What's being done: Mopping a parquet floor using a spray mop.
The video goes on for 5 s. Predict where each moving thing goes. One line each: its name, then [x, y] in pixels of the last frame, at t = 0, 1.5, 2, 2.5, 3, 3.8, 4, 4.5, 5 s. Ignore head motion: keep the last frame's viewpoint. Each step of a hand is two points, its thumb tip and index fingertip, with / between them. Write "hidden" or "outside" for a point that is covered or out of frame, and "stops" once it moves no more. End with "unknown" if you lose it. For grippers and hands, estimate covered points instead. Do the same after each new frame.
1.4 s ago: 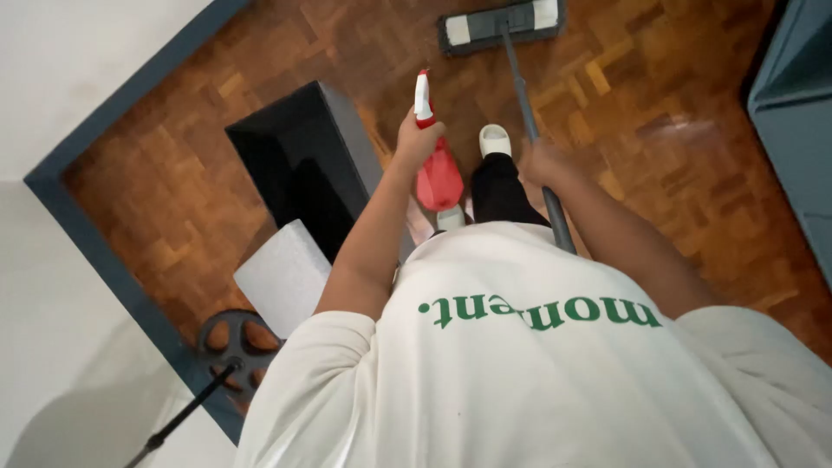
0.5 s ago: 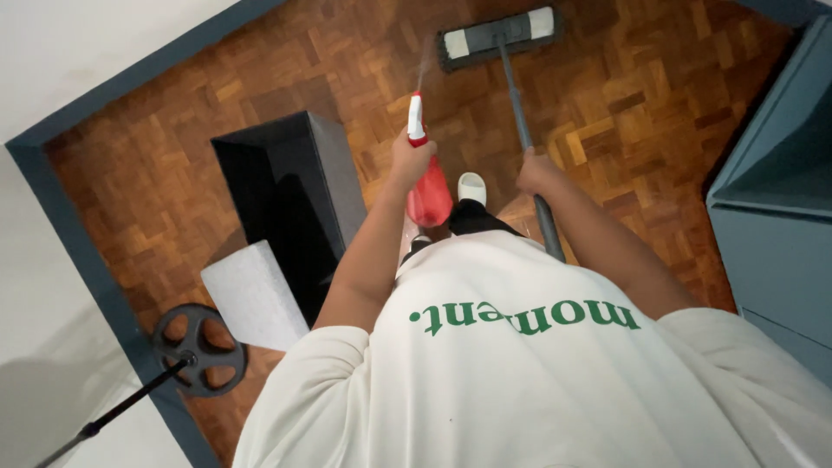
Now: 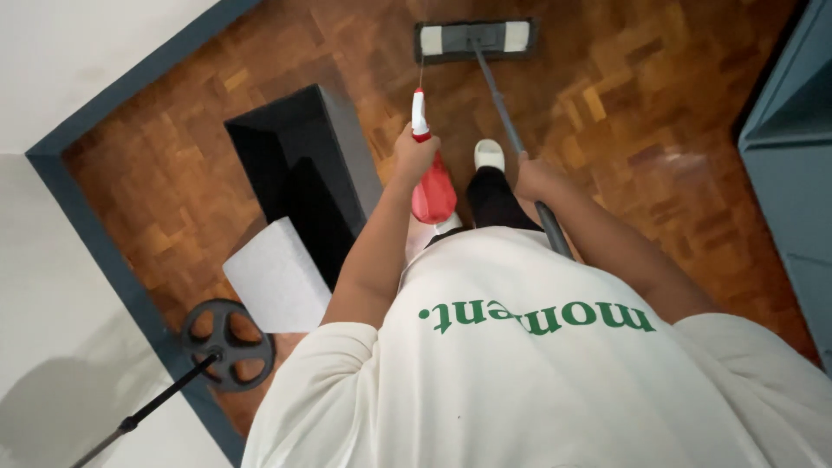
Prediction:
red spray bottle with white nozzle: [432, 185] [430, 118] [428, 120] [425, 117] [420, 115] [401, 184] [399, 199] [394, 188] [386, 157]
grey flat mop with long handle: [501, 104] outside outside outside outside [449, 114] [446, 123] [418, 68] outside
left hand: [437, 141]/[429, 130] [430, 75]/[413, 66] [426, 73]/[406, 65] [425, 71]/[403, 63] [420, 75]/[399, 63] [396, 144]/[388, 135] [394, 161]/[383, 153] [381, 148]/[369, 144] [369, 113]/[349, 106]
right hand: [523, 186]/[529, 154] outside [525, 24]/[524, 21] outside [508, 33]/[500, 8] [501, 190]/[493, 159] [498, 194]/[486, 165] [471, 140]/[463, 113] [415, 49]/[412, 35]

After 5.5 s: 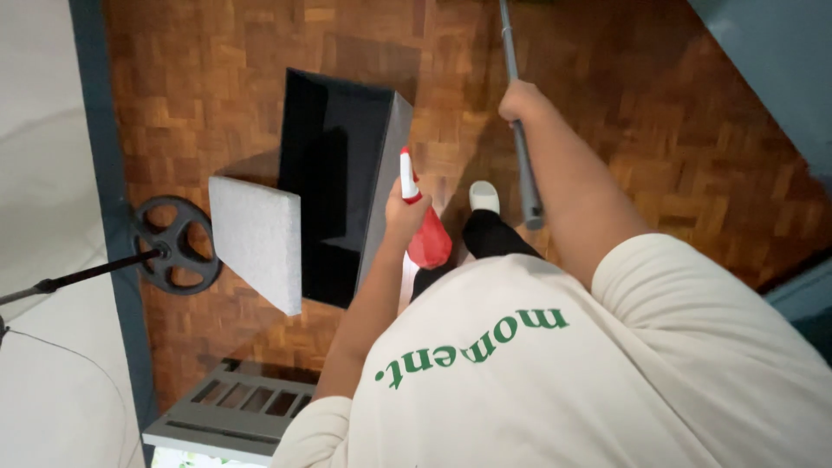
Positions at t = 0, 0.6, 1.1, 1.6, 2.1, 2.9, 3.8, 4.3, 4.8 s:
red spray bottle with white nozzle: [426, 234] [406, 268] [398, 312] [405, 380] [412, 399] [456, 334] [530, 317] [472, 328] [404, 327]
grey flat mop with long handle: [510, 47] [487, 186] [473, 263] [461, 374] [475, 401] [561, 330] [708, 247] [637, 292] [522, 349]
left hand: [425, 200]/[415, 179] [427, 243]/[423, 217] [423, 297]/[427, 269] [434, 374]/[445, 349] [446, 400]/[453, 382] [492, 334]/[506, 307] [560, 301]/[579, 275] [507, 324]/[518, 301] [437, 330]/[452, 308]
right hand: [514, 111]/[515, 106] [480, 260]/[492, 236] [457, 333]/[473, 306] [431, 437]/[447, 412] [430, 449]/[447, 430] [506, 366]/[526, 354] [666, 282]/[678, 257] [569, 327]/[599, 309] [464, 369]/[484, 365]

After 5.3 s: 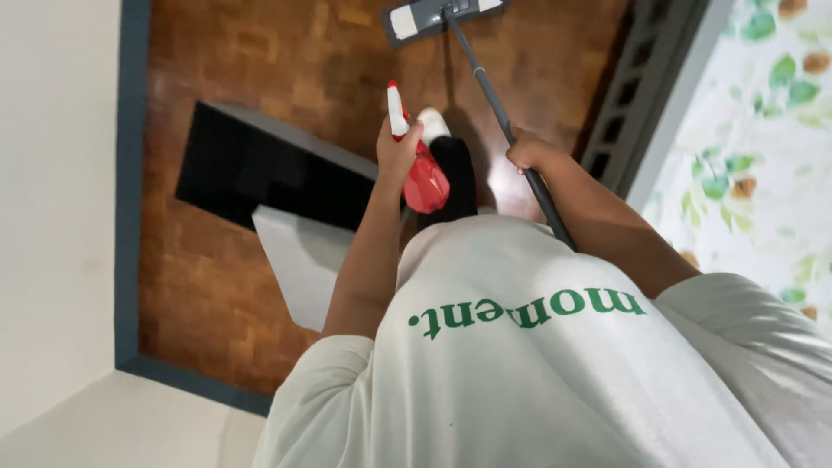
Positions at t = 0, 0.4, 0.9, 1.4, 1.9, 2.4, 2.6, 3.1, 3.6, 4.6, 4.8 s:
red spray bottle with white nozzle: [421, 173] [449, 229] [437, 290] [428, 316] [434, 283] [439, 281] [435, 280] [427, 302] [430, 324] [453, 333] [440, 340]
grey flat mop with long handle: [481, 78] [509, 161] [504, 239] [504, 262] [523, 212] [551, 91] [557, 106] [534, 245] [531, 238] [568, 172] [549, 203]
left hand: [423, 124]/[410, 115] [470, 184]/[448, 171] [465, 264]/[452, 235] [460, 292]/[454, 267] [465, 252]/[452, 230] [463, 249]/[456, 226] [458, 247]/[453, 230] [454, 278]/[451, 258] [457, 301]/[452, 280] [468, 301]/[467, 282] [469, 313]/[459, 283]
right hand: [507, 159]/[509, 141] [530, 240]/[537, 214] [502, 317]/[518, 292] [498, 338]/[515, 315] [514, 279]/[531, 264] [531, 170]/[543, 143] [530, 193]/[544, 161] [515, 323]/[530, 300] [520, 314]/[528, 297] [566, 227]/[563, 200] [532, 274]/[547, 246]

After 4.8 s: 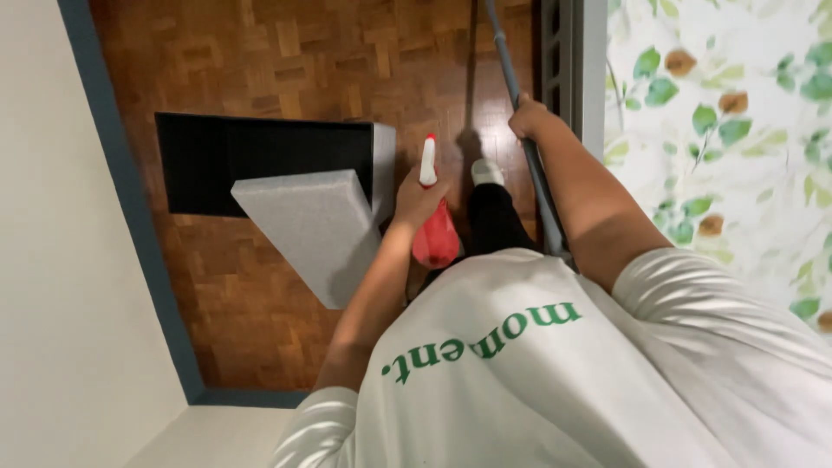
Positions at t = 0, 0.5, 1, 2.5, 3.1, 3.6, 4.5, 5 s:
red spray bottle with white nozzle: [434, 229] [426, 278] [447, 292] [463, 338] [425, 303] [429, 275] [433, 256] [414, 292]
grey flat mop with long handle: [503, 52] [494, 203] [501, 250] [517, 279] [488, 194] [487, 95] [499, 95] [489, 213]
left hand: [450, 185]/[435, 166] [446, 244]/[437, 225] [464, 257]/[454, 239] [466, 307]/[452, 290] [433, 269]/[423, 250] [432, 240]/[421, 222] [445, 216]/[431, 191] [419, 257]/[410, 245]
right hand: [515, 138]/[522, 106] [504, 278]/[515, 254] [514, 335]/[528, 307] [537, 356]/[547, 327] [505, 268]/[513, 238] [499, 171]/[506, 146] [504, 170]/[514, 144] [519, 315]/[523, 265]

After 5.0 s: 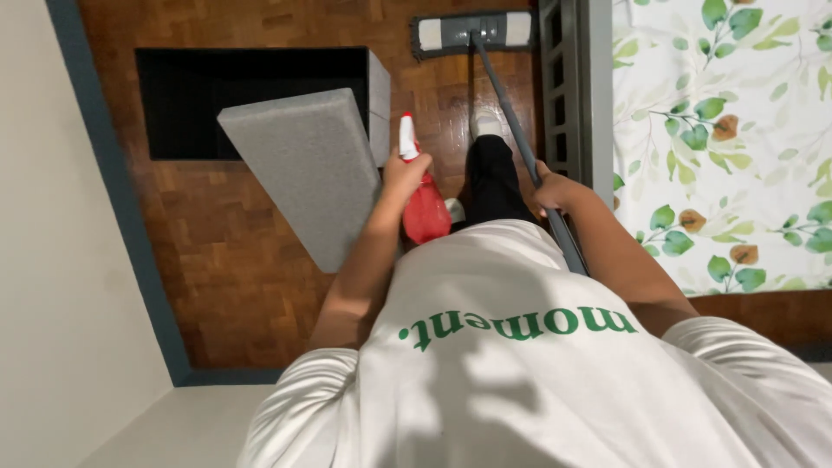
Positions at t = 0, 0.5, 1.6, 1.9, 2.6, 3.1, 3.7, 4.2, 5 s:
red spray bottle with white nozzle: [424, 203] [437, 156] [395, 57] [384, 43] outside [467, 28] [459, 53] [425, 38] outside
grey flat mop with long handle: [504, 103] [501, 22] outside outside outside outside outside outside outside
left hand: [429, 160]/[418, 152] [424, 111]/[413, 115] [378, 2]/[368, 23] outside/[349, 16] outside outside/[412, 14] [417, 19]/[406, 41] [385, 4]/[375, 26] outside
right hand: [541, 212]/[541, 164] [534, 118]/[544, 84] outside outside outside outside outside outside outside

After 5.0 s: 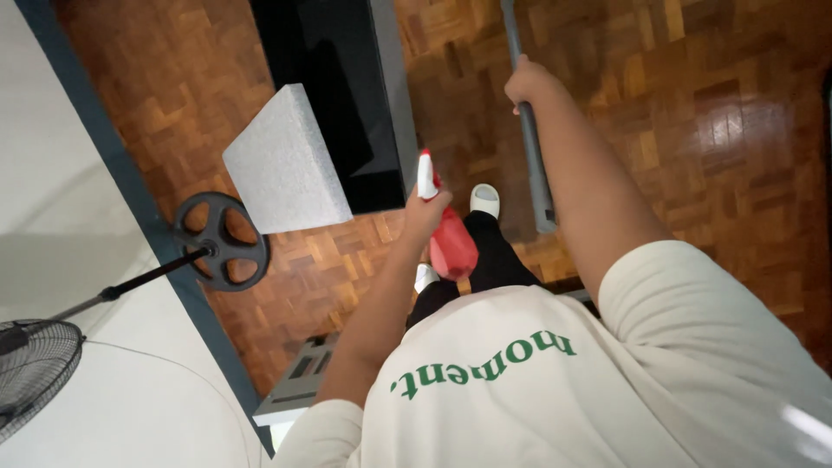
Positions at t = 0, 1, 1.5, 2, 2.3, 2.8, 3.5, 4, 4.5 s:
red spray bottle with white nozzle: [447, 237] [438, 318] [441, 314] [457, 213] [460, 185] [424, 129] [382, 42] outside [409, 41]
grey flat mop with long handle: [514, 39] [500, 224] [497, 205] [501, 124] [496, 79] outside outside outside outside
left hand: [444, 197]/[439, 186] [447, 285]/[430, 261] [445, 280]/[432, 258] [456, 166]/[437, 153] [455, 131]/[437, 123] [426, 69]/[410, 61] outside outside outside
right hand: [523, 96]/[525, 68] [529, 302]/[534, 267] [520, 277]/[525, 246] [536, 198]/[534, 167] [531, 157]/[528, 133] [498, 62]/[498, 50] outside outside outside

